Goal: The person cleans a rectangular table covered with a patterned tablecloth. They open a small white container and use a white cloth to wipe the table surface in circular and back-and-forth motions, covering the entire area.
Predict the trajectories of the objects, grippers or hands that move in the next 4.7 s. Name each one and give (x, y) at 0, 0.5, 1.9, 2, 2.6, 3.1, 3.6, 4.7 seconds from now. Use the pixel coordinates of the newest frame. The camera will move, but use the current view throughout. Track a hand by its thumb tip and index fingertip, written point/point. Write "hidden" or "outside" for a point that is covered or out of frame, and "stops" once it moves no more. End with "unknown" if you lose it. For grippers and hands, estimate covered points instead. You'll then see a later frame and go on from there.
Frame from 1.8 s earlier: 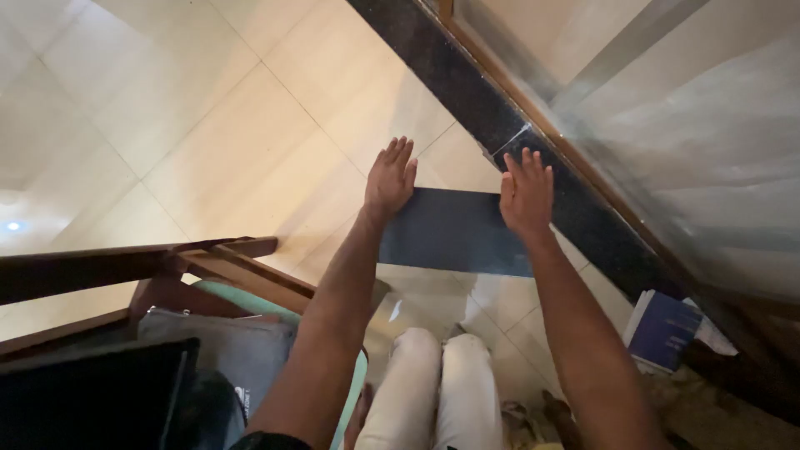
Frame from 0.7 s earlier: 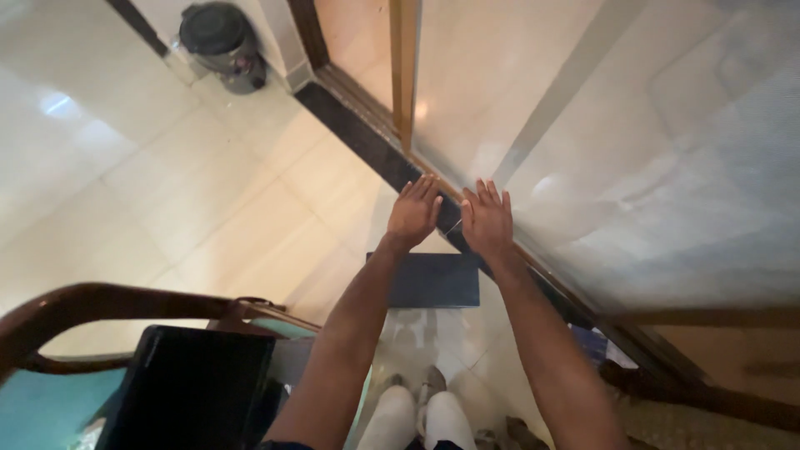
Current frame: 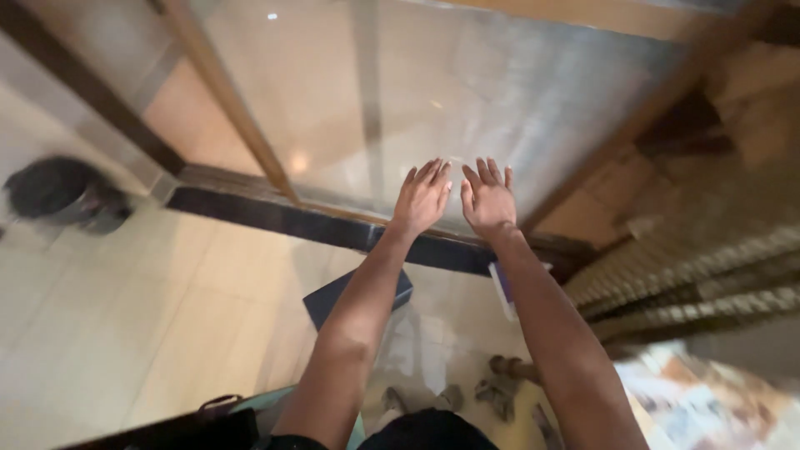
left hand: (448, 184)/(447, 163) (514, 117)/(523, 97) outside outside outside outside outside outside
right hand: (465, 184)/(466, 167) (532, 130)/(543, 119) outside outside outside outside outside outside

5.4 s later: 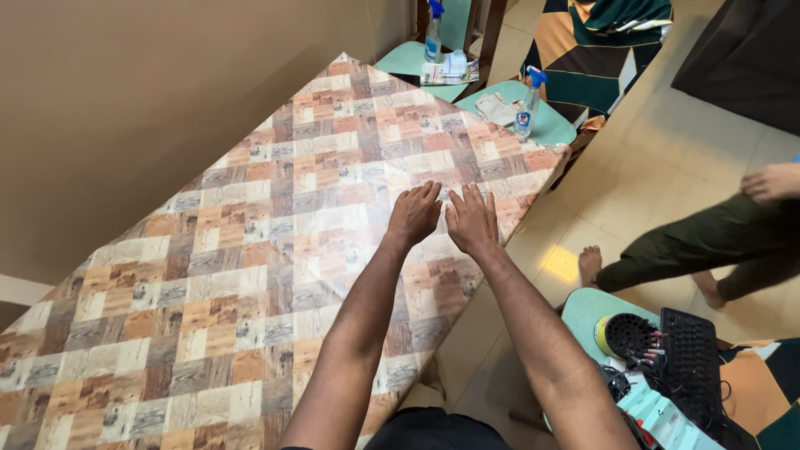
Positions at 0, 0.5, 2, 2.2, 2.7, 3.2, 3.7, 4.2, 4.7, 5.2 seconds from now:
left hand: (438, 204)/(436, 185) (409, 182)/(411, 161) (466, 135)/(467, 115) (476, 133)/(477, 112) (485, 130)/(485, 110) (482, 121)/(484, 101) (499, 113)/(502, 94) (518, 103)/(517, 86) (526, 93)/(523, 78) (515, 94)/(513, 86)
right hand: (448, 208)/(451, 190) (427, 216)/(422, 190) (493, 146)/(493, 124) (504, 143)/(504, 122) (507, 149)/(503, 132) (507, 136)/(507, 119) (519, 124)/(522, 109) (537, 113)/(539, 100) (540, 96)/(540, 86) (529, 96)/(529, 88)

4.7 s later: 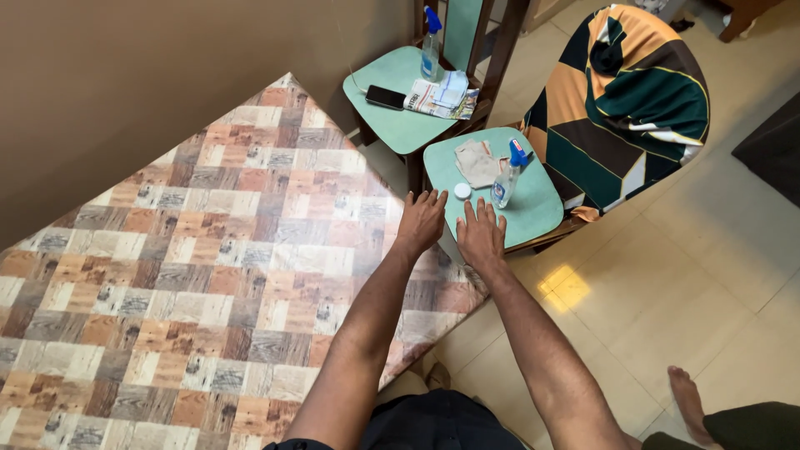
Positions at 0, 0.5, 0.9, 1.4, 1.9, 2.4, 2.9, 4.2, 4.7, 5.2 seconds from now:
small round white container: (462, 191) (462, 191) (462, 191) (462, 191) (462, 191) (462, 191) (464, 198) (396, 160) (355, 197) (334, 226)
left hand: (440, 213)/(442, 190) (448, 190)/(452, 175) (447, 186)/(449, 174) (451, 180)/(450, 170) (453, 191)/(450, 188) (445, 199)/(445, 197) (446, 198)/(445, 197) (385, 170)/(400, 162) (337, 196)/(356, 178) (314, 233)/(331, 214)
right hand: (459, 221)/(468, 201) (467, 196)/(475, 181) (467, 192)/(472, 176) (463, 183)/(467, 170) (457, 194)/(459, 179) (458, 201)/(453, 183) (468, 203)/(457, 194) (402, 169)/(388, 152) (362, 206)/(340, 190) (335, 248)/(315, 225)

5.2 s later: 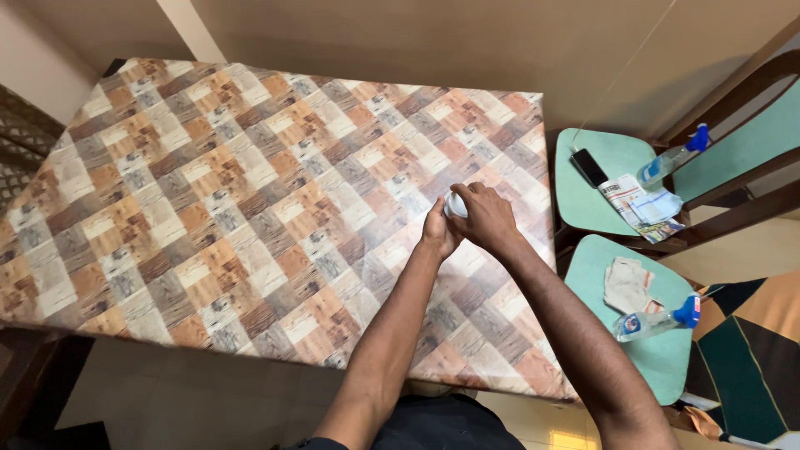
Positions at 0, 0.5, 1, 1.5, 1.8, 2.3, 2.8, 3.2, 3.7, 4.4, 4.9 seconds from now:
small round white container: (459, 205) (453, 216) (460, 220) (472, 221) (474, 222) (491, 230) (490, 257) (511, 288) (533, 328) (526, 303) (485, 266)
round white container lid: (449, 207) (441, 220) (447, 223) (455, 224) (454, 225) (463, 232) (467, 262) (439, 289) (406, 295) (389, 296) (431, 273)
left hand: (439, 198)/(464, 195) (432, 207)/(459, 209) (435, 210)/(464, 207) (442, 213)/(471, 211) (441, 214)/(468, 212) (446, 219)/(474, 218) (451, 248)/(474, 248) (425, 271)/(447, 273) (396, 279)/(418, 283) (379, 279)/(401, 283) (426, 254)/(444, 259)
right hand: (453, 220)/(454, 189) (447, 232)/(447, 202) (453, 234)/(454, 206) (467, 237)/(467, 207) (468, 239)/(468, 207) (477, 242)/(483, 211) (479, 268)/(487, 236) (502, 298)/(511, 272) (523, 332)/(542, 307) (520, 306)/(535, 287) (480, 272)/(492, 251)

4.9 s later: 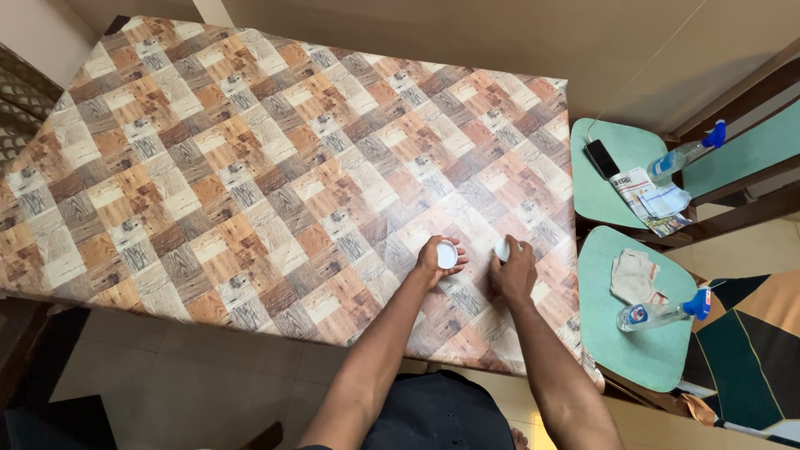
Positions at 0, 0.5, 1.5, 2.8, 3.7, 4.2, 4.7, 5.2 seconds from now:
small round white container: (502, 250) (508, 253) (472, 254) (477, 278) (471, 273) (504, 281) (539, 301) (510, 304)
round white container lid: (445, 255) (427, 264) (406, 265) (395, 270) (394, 279) (394, 277) (384, 276) (366, 273)
left hand: (441, 236)/(458, 242) (420, 245)/(438, 251) (399, 244)/(419, 250) (386, 249)/(405, 258) (380, 261)/(399, 264) (376, 261)/(397, 262) (366, 262)/(387, 261) (348, 259)/(369, 258)
right hand: (495, 256)/(508, 236) (499, 258)/(514, 242) (465, 261)/(481, 243) (469, 289)/(483, 268) (463, 284)/(478, 263) (491, 289)/(512, 272) (525, 307)/(549, 292) (497, 310)/(519, 293)

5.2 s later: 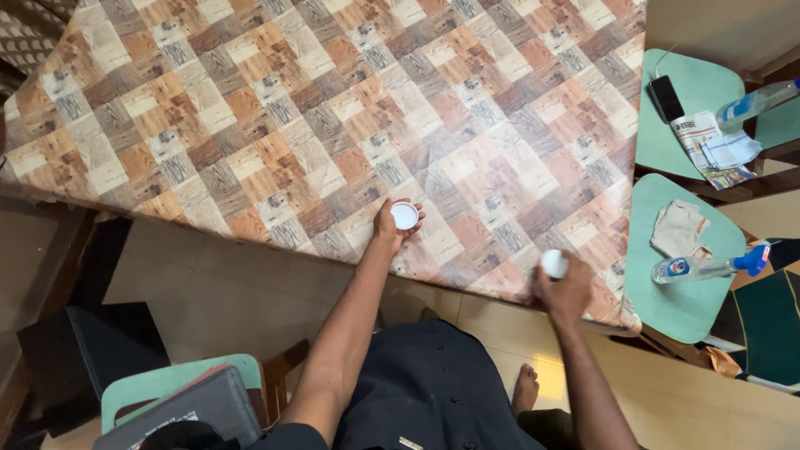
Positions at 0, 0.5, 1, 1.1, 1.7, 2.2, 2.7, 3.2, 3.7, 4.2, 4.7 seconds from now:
small round white container: (554, 262) (444, 267) (450, 232) (419, 231) (402, 217) (464, 224) (461, 222) (369, 254) (394, 224) (413, 211) (318, 218)
round white container lid: (404, 215) (386, 207) (372, 201) (368, 197) (345, 193) (340, 195) (320, 198) (310, 199) (287, 189) (271, 186) (265, 187)
left hand: (387, 199)/(408, 200) (369, 189)/(393, 193) (361, 181)/(381, 187) (357, 177)/(377, 182) (330, 177)/(352, 178) (321, 180)/(344, 178) (301, 187)/(323, 181) (290, 188)/(311, 182) (270, 175)/(290, 172) (253, 173)/(272, 169) (246, 175)/(266, 170)
right hand: (539, 267)/(565, 253) (434, 277)/(449, 252) (438, 239)/(457, 221) (412, 239)/(429, 217) (391, 224)/(410, 203) (450, 231)/(472, 211) (448, 230)/(470, 210) (362, 262)/(372, 234) (379, 231)/(404, 213) (395, 215)/(423, 203) (307, 227)/(326, 203)

